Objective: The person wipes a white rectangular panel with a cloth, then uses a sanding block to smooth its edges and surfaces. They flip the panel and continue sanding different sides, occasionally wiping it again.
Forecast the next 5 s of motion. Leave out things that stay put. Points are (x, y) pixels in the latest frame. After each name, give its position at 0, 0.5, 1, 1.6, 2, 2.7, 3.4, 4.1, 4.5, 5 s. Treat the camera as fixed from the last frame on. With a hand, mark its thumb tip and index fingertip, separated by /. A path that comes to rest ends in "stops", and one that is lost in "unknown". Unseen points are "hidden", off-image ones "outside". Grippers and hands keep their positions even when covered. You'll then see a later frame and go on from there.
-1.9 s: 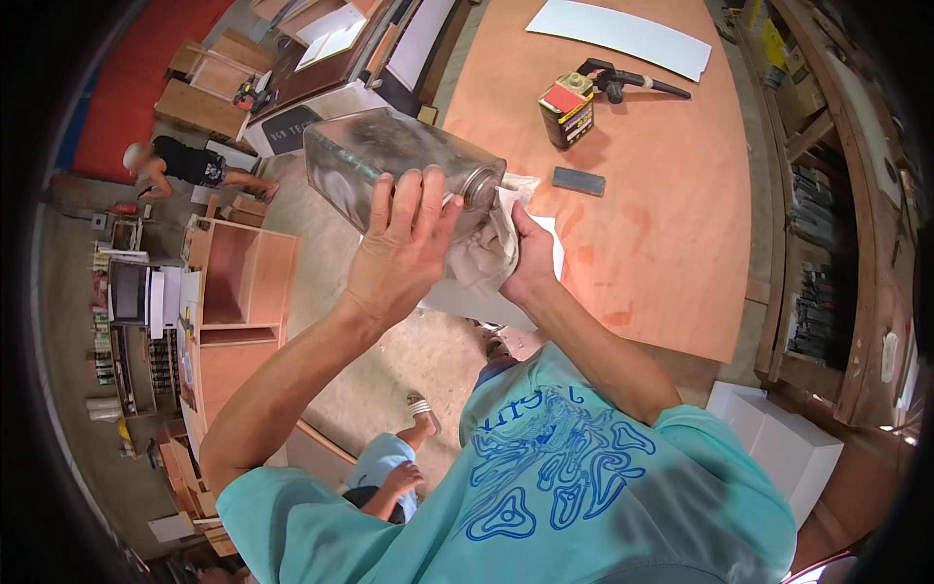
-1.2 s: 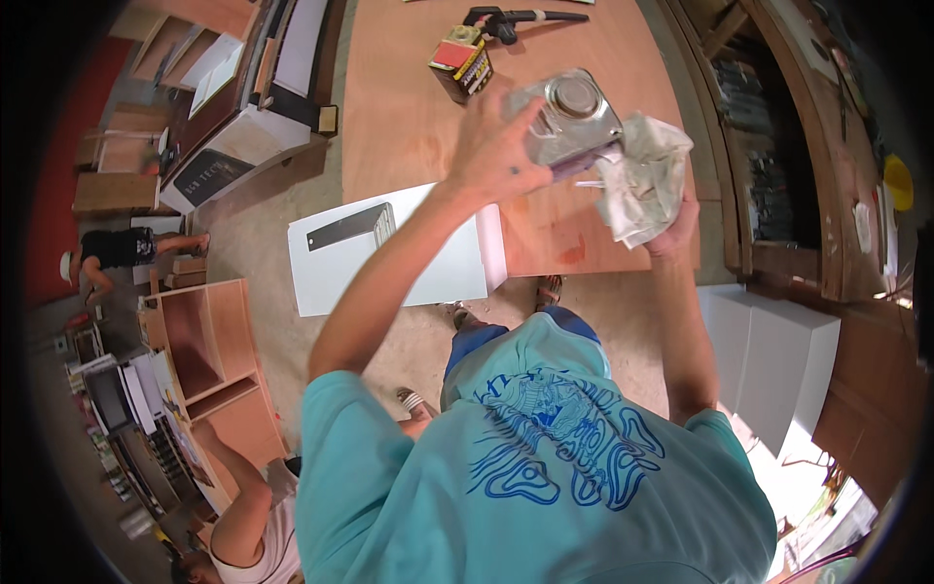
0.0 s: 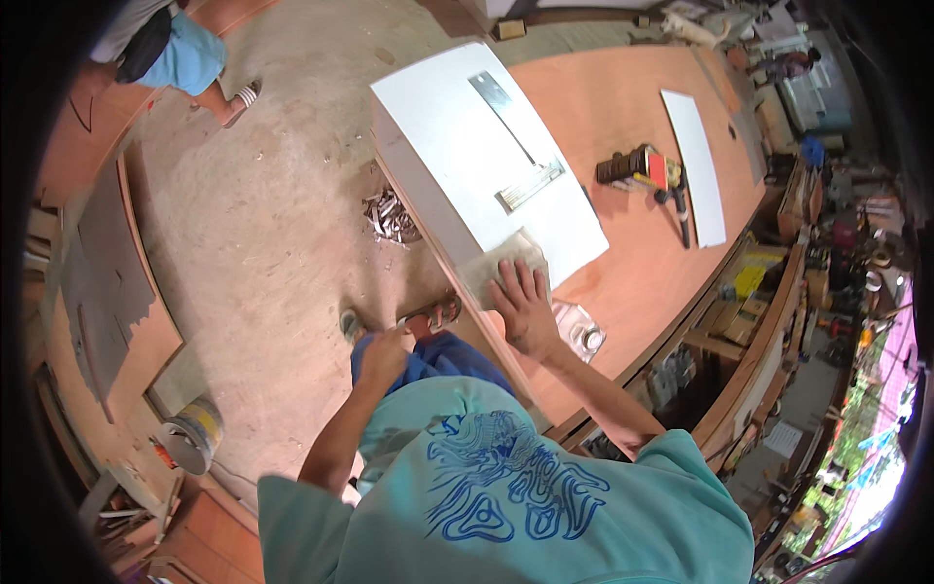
off-white cloth rag: (501, 267) (511, 273) (405, 79) (559, 318) (446, 155) (434, 71) (413, 109) (478, 102) (498, 81) (456, 97)
left hand: (398, 347)/(403, 336) (359, 463)/(357, 459) (314, 451)/(307, 440) (356, 469)/(353, 464) (316, 416)/(312, 408) (390, 143)/(367, 116) (399, 130)/(395, 136) (402, 132)/(390, 135) (406, 142)/(385, 136) (410, 145)/(387, 136)
right hand: (507, 310)/(495, 281) (517, 308)/(507, 273) (401, 109)/(380, 90) (560, 337)/(548, 313) (448, 191)/(428, 170) (439, 78)/(435, 57) (405, 121)/(403, 121) (446, 115)/(451, 120) (468, 94)/(471, 95) (430, 114)/(429, 117)

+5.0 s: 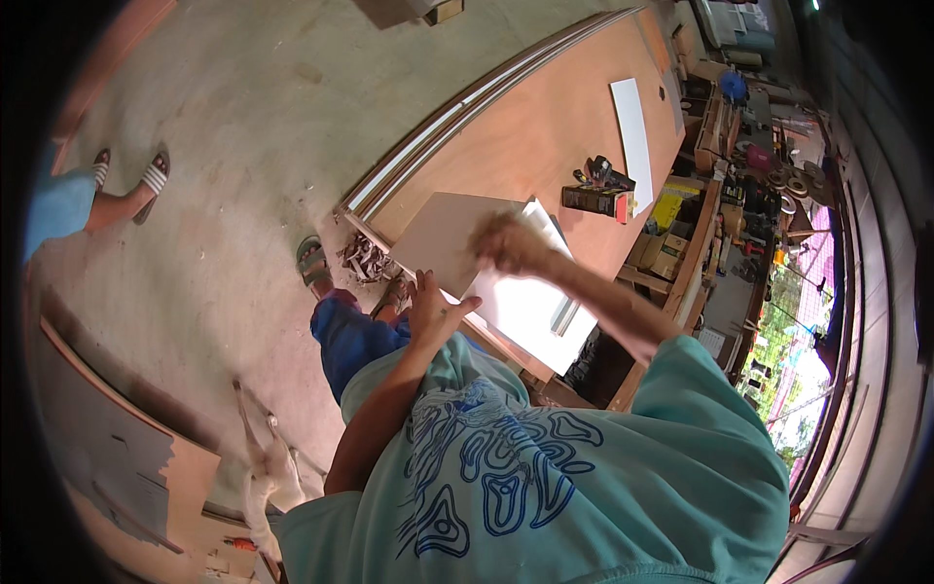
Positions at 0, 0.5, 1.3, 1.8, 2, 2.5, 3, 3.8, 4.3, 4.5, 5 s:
off-white cloth rag: (501, 238) (465, 270) (504, 215) (501, 231) (458, 277) (496, 304) (570, 353) (529, 312) (521, 315) (522, 309) (540, 311)
dark gray sanding block: (554, 234) (554, 234) (554, 234) (554, 234) (554, 234) (554, 234) (554, 234) (554, 234) (534, 224) (534, 234) (597, 275)
metal try square: (563, 299) (563, 299) (563, 299) (563, 299) (563, 299) (563, 299) (586, 308) (575, 292) stops
left hand: (477, 303)/(426, 269) (473, 304)/(427, 268) (440, 295)/(424, 285) (440, 294)/(434, 284) (384, 266)/(385, 254) (524, 262)/(539, 254) (523, 273)/(537, 258) (522, 327)/(537, 297) (518, 332)/(527, 303) (519, 324)/(528, 298) (538, 315)/(549, 289)
right hand: (482, 263)/(476, 259) (470, 292)/(458, 288) (473, 228)/(492, 205) (479, 242)/(505, 223) (434, 301)/(457, 270) (473, 313)/(500, 293) (550, 345)/(568, 347) (556, 256)/(572, 245) (534, 236)/(547, 223) (529, 243)/(533, 235) (589, 282)/(590, 276)

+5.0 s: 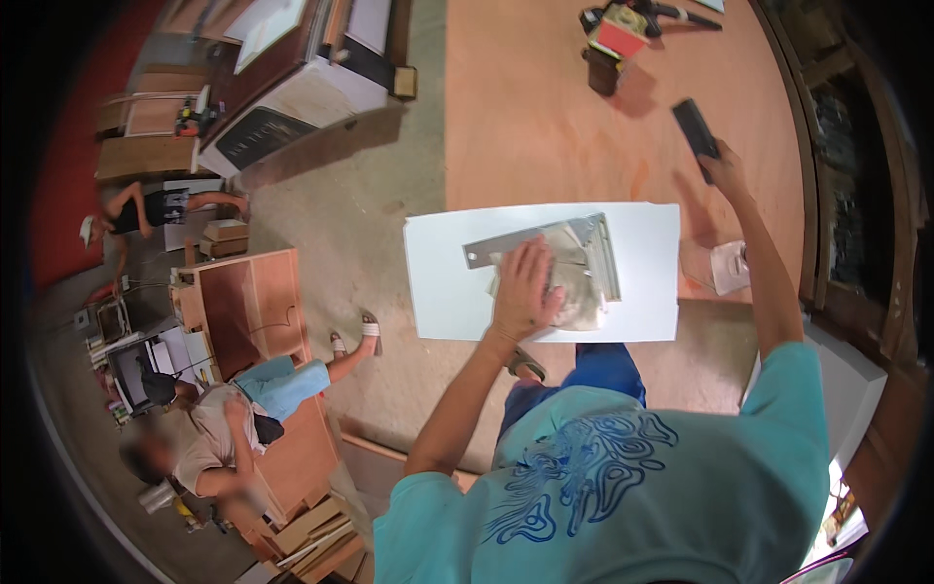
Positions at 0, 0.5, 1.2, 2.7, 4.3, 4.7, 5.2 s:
off-white cloth rag: (559, 283) (574, 298) (413, 333) (457, 342) (466, 250) (463, 258) (463, 258)
dark gray sanding block: (698, 139) (706, 364) (366, 345) (457, 347) (470, 426) (470, 384) (442, 328)
left hand: (561, 289)/(549, 251) (539, 303)/(546, 294) (394, 328)/(412, 293) (452, 337)/(481, 304) (476, 290)/(495, 267) (467, 361)/(487, 352) (555, 307)/(584, 298)
right hand: (704, 154)/(706, 143) (727, 381)/(708, 338) (373, 372)/(366, 336) (472, 340)/(474, 303) (463, 430)/(514, 409) (486, 401)/(514, 380) (442, 324)/(478, 330)

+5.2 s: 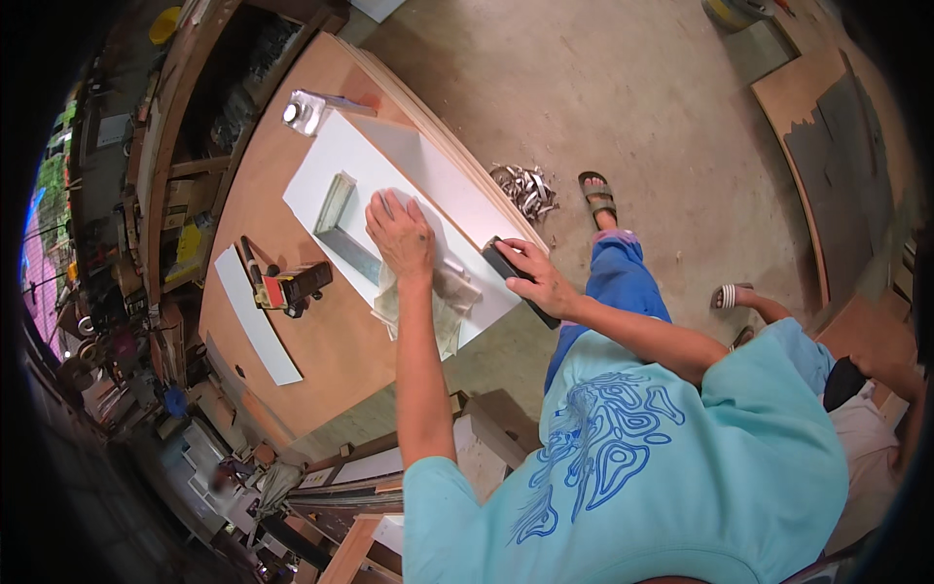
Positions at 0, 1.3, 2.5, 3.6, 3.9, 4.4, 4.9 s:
dark gray sanding block: (521, 282) (361, 123) (354, 120) (355, 127) (361, 128) (414, 185) (346, 113)
left hand: (416, 203)/(388, 191) (428, 220)/(397, 205) (332, 128)/(341, 149) (330, 131)/(342, 152) (331, 130)/(343, 150) (335, 138)/(346, 155) (331, 123)/(341, 142)
right hand: (511, 285)/(499, 245) (343, 121)/(346, 99) (347, 128)/(344, 111) (341, 103)/(340, 105) (356, 86)/(344, 111) (403, 178)/(400, 157) (328, 107)/(329, 89)

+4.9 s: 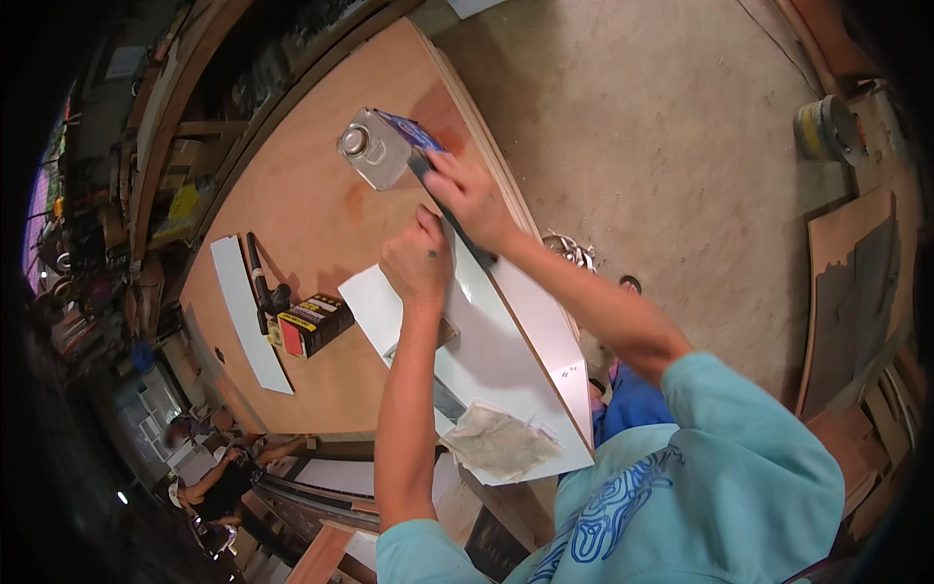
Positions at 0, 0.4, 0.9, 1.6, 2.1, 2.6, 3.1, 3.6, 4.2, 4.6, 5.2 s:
off-white cloth rag: (498, 442) (498, 442) (498, 442) (498, 442) (498, 442) (498, 442) (498, 442) (498, 442) (507, 422) (482, 391) (488, 406)
dark gray sanding block: (452, 209) (561, 402) (627, 464) (572, 413) (550, 382) (475, 248) (547, 372) (643, 438) (596, 516) (563, 502) (506, 477)
left hand: (421, 206)/(425, 228) (408, 207)/(404, 227) (399, 182)/(366, 170) (538, 384)/(506, 361) (531, 381)/(504, 358) (540, 383)/(517, 360) (534, 382)/(509, 359) (529, 371)/(502, 349) (520, 429)/(532, 412) (509, 400)/(510, 367) (554, 425)/(572, 401)
right hand: (429, 190)/(430, 155) (549, 392)/(548, 358) (620, 458)/(623, 432) (567, 404)/(566, 374) (539, 374)/(536, 353) (459, 237)/(457, 203) (533, 367)/(533, 344) (649, 429)/(644, 411) (626, 516)/(610, 502) (588, 496)/(569, 489) (515, 474)/(539, 467)

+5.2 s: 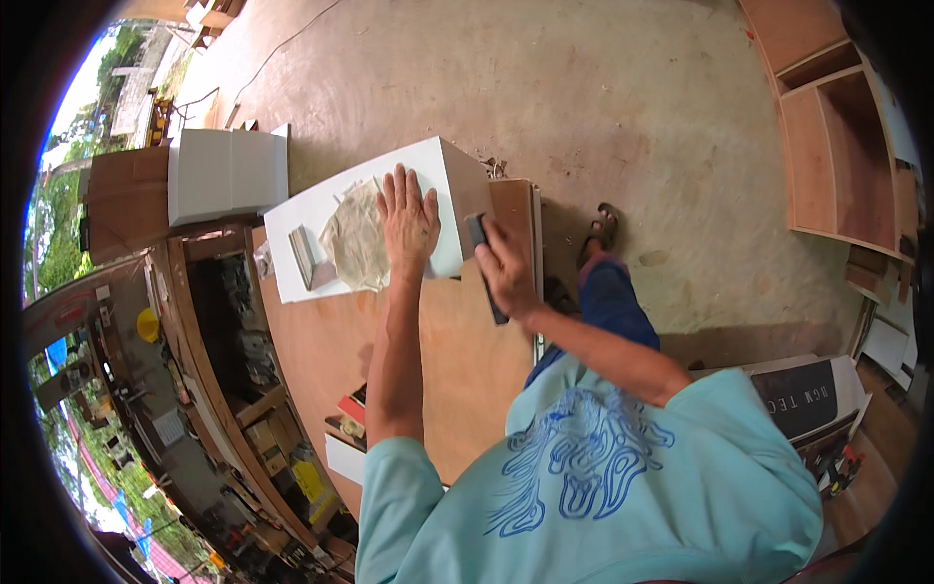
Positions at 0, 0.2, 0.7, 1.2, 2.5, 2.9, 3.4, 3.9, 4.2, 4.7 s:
off-white cloth rag: (359, 237) (359, 237) (359, 237) (359, 237) (359, 237) (359, 237) (359, 237) (367, 240) (400, 235) (398, 169)
dark gray sanding block: (487, 269) (466, 283) (447, 162) (451, 207) (467, 275) (451, 214) (454, 267) (651, 296) (665, 317) (648, 293)
left hand: (431, 194)/(408, 173) (430, 200)/(408, 180) (437, 206)/(417, 182) (433, 211)/(414, 187) (429, 206)/(411, 185) (430, 204)/(412, 181) (425, 203)/(409, 179) (382, 228)/(354, 219) (434, 237)/(402, 219) (432, 156)/(414, 137)
right hand: (478, 253)/(481, 223) (457, 277)/(460, 245) (438, 156)/(447, 131) (448, 196)/(456, 171) (456, 260)/(462, 231) (444, 194)/(451, 174) (446, 290)/(450, 261) (661, 277)/(666, 262) (675, 296)/(680, 286) (653, 272)/(662, 260)

